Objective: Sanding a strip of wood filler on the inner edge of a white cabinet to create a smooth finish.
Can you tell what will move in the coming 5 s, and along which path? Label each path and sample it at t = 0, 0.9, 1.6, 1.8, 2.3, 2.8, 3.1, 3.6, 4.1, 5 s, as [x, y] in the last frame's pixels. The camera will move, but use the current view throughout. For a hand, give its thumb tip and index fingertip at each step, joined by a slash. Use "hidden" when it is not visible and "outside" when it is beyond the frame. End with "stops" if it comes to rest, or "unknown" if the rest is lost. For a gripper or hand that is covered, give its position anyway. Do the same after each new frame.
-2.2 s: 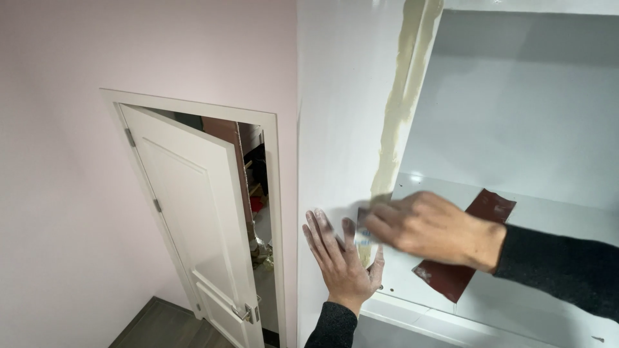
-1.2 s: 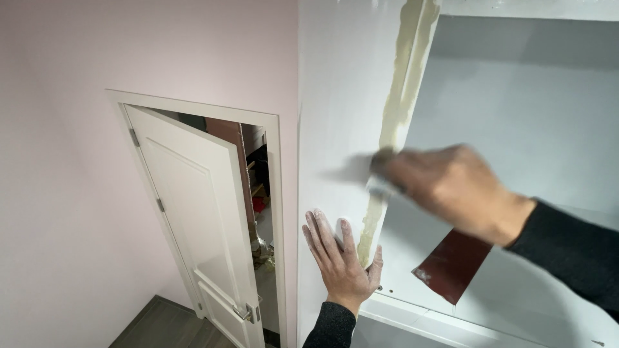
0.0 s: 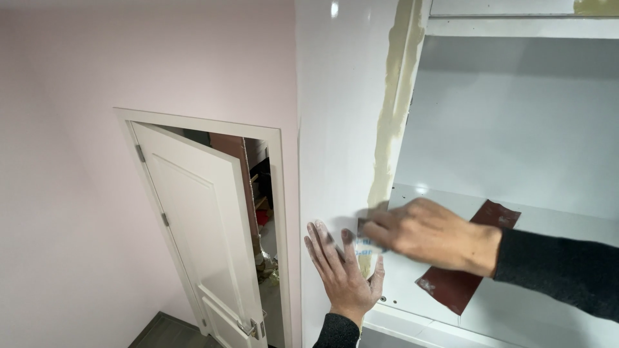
small folded piece of sandpaper: [367, 238] [368, 206] [358, 194] [365, 172] [356, 218] [360, 239] [362, 236] [376, 179] [377, 180] [366, 180]
right hand: [386, 228]/[378, 234] [395, 202]/[366, 200] [379, 181]/[366, 187] [385, 160]/[371, 163] [364, 217]/[363, 222] [364, 233]/[382, 237] [371, 230]/[382, 236] [384, 170]/[393, 180] [386, 172]/[386, 172] [377, 170]/[379, 177]

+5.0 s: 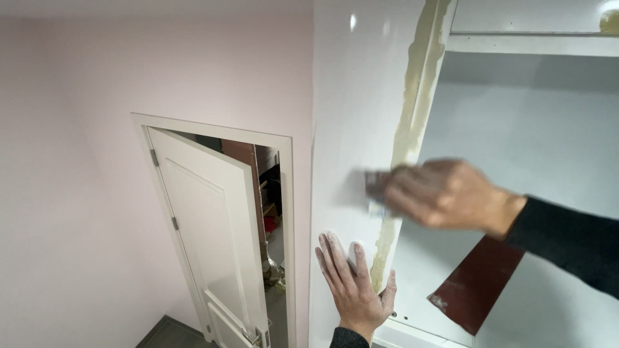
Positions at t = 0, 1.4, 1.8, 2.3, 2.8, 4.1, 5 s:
small folded piece of sandpaper: [377, 193] [489, 328] [470, 347] outside outside outside [381, 171]
left hand: [392, 270]/[356, 245] [431, 233]/[405, 183] [442, 321]/[411, 270] outside outside outside [398, 157]/[391, 163]
right hand: [388, 183]/[391, 190] [478, 324]/[473, 332] [460, 346]/outside outside outside outside [432, 250]/[431, 262]

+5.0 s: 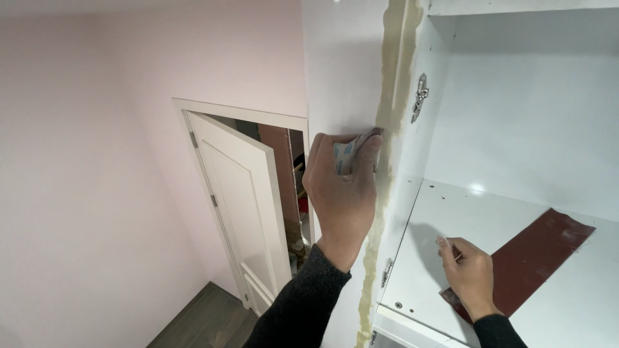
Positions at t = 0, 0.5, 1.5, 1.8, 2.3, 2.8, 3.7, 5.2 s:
small folded piece of sandpaper: [352, 153] [359, 197] [359, 171] [363, 131] [359, 192] [365, 198] [362, 133] [362, 146]
left hand: [370, 138]/[363, 144] [379, 182]/[370, 190] [383, 153]/[373, 164] [380, 116]/[373, 125] [380, 182]/[374, 183] [385, 186]/[376, 189] [389, 122]/[368, 134] [387, 128]/[366, 140]

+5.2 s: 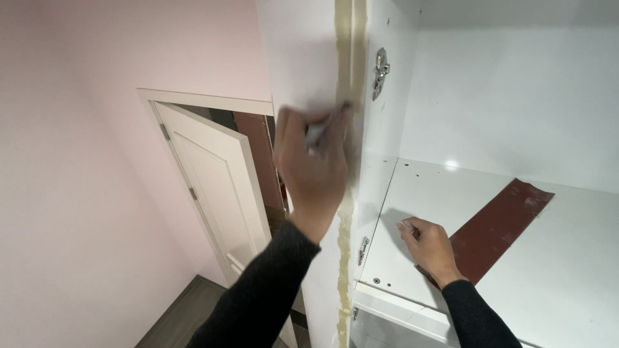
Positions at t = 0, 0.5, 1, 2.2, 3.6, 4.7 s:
small folded piece of sandpaper: [324, 130] [321, 117] [330, 188] [334, 198] [332, 204] [337, 196]
left hand: [347, 109]/[327, 123] [342, 100]/[323, 116] [350, 170]/[332, 186] [348, 178]/[334, 197] [348, 194]/[341, 198] [348, 188]/[337, 205]

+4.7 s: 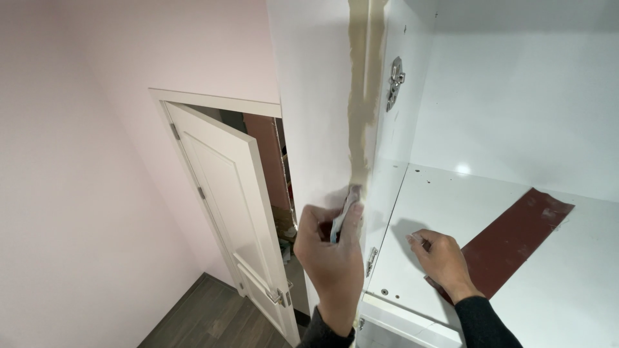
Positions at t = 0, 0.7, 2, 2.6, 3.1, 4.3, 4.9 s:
small folded piece of sandpaper: [343, 215] [346, 209] [349, 195] [348, 214] [339, 181] [342, 146] [344, 206]
left hand: [355, 206]/[343, 224] [362, 198]/[346, 215] [367, 178]/[350, 212] [365, 205]/[350, 227] [356, 162]/[333, 202] [353, 130]/[336, 157] [359, 193]/[343, 220]
right hand: [409, 239]/[414, 254] [414, 240]/[415, 241] [412, 236]/[414, 246] [411, 234]/[414, 245] [410, 235]/[413, 244] [409, 236]/[410, 246] [409, 236]/[412, 250]

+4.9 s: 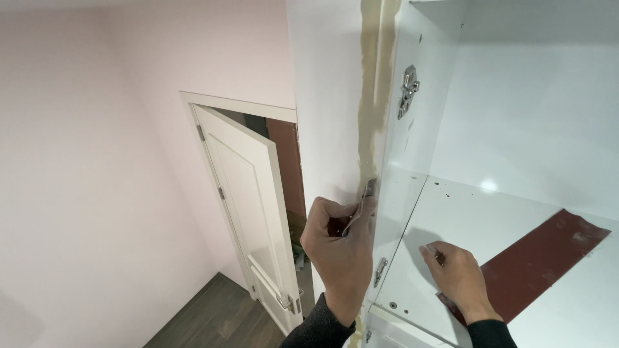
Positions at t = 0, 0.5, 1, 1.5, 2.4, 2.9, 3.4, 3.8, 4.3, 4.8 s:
small folded piece of sandpaper: [352, 213] [350, 152] [348, 132] [350, 206] [366, 173] [344, 232] [375, 199] [356, 209] [362, 199] [354, 206]
left hand: [369, 201]/[351, 226] [357, 144]/[338, 173] [352, 121]/[339, 143] [352, 196]/[350, 202] [334, 168]/[356, 169] [333, 221]/[341, 228] [346, 195]/[368, 195] [332, 204]/[348, 203] [340, 190]/[355, 193] [330, 203]/[346, 203]

